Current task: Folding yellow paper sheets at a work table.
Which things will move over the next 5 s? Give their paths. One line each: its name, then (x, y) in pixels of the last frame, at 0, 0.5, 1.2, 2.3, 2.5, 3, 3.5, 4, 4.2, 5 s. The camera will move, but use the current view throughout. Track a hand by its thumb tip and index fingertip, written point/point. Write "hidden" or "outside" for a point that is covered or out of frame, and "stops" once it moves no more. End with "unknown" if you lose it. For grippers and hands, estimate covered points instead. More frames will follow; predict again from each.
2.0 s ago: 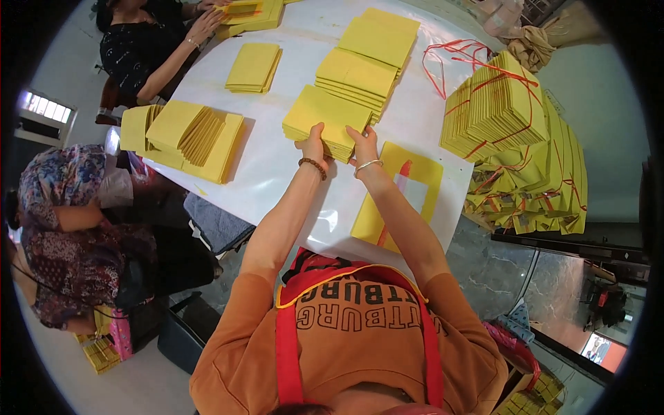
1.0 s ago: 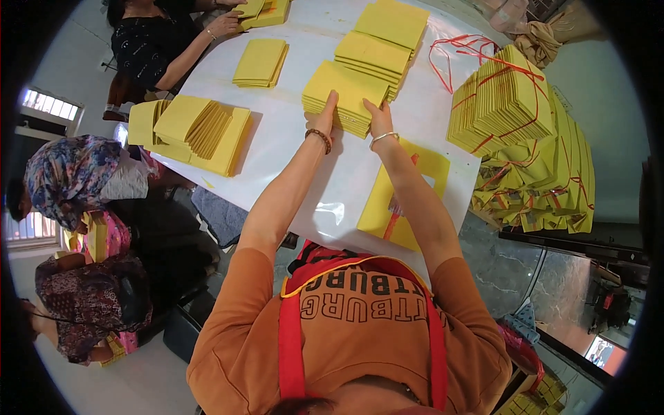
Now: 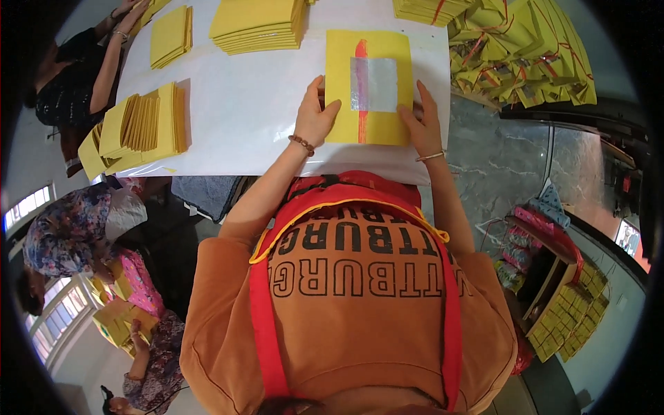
left hand: (338, 103)/(323, 80) (349, 142)/(357, 121) (347, 125)/(343, 122) (343, 119)/(345, 118) (349, 129)/(357, 114) (347, 144)/(364, 124) (344, 118)/(346, 114) (346, 141)/(360, 124) (344, 142)/(359, 124) (342, 118)/(344, 98)
right hand: (404, 106)/(420, 82) (388, 115)/(388, 112) (411, 103)/(393, 113) (391, 126)/(387, 108) (392, 125)/(388, 108) unknown

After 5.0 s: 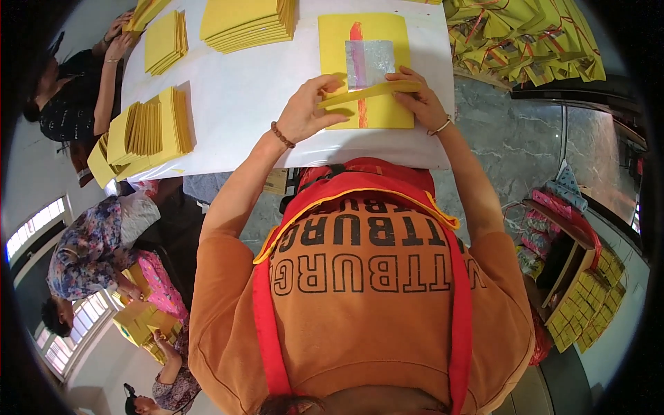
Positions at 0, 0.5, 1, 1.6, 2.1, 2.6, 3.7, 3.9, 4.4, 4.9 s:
small bunch of yellow paper sheets: (368, 89) (367, 81) (366, 83) (367, 75) (366, 78) (366, 76) (365, 73) (363, 72) (358, 77) (362, 72)
left hand: (340, 106)/(339, 85) (324, 101)/(343, 89) (334, 99)/(332, 92) (334, 84)/(331, 85) (334, 82)/(332, 85) (332, 77)/(327, 77) (375, 100)/(377, 71) (360, 86)/(362, 59) (370, 115)/(368, 68) (369, 91)/(379, 66)
right hand: (395, 98)/(389, 81) (401, 101)/(395, 87) (401, 110)/(399, 96) (403, 87)/(409, 69) (403, 84)/(403, 79) (401, 80)/(402, 75) (362, 100)/(368, 66) (359, 98)/(368, 65) (360, 96)/(367, 63) (422, 51)/(409, 28)

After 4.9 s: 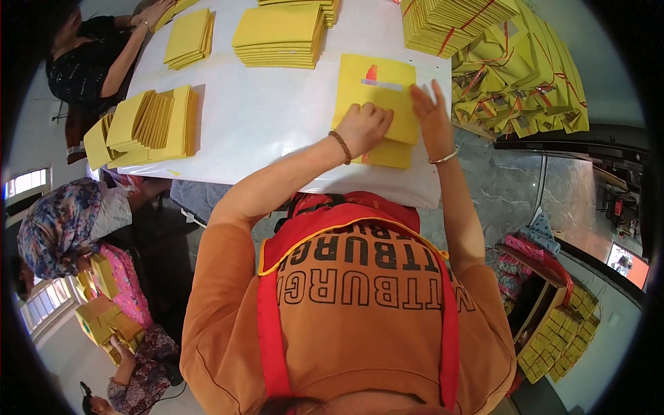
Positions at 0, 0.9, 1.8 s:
small bunch of yellow paper sheets: (377, 113) (280, 116) (279, 114)
left hand: (376, 132)/(390, 110) (292, 137)/(287, 111) (350, 161)/(357, 147)
right hand: (432, 104)/(425, 81) (389, 141)/(393, 115) (393, 144)/(391, 136)

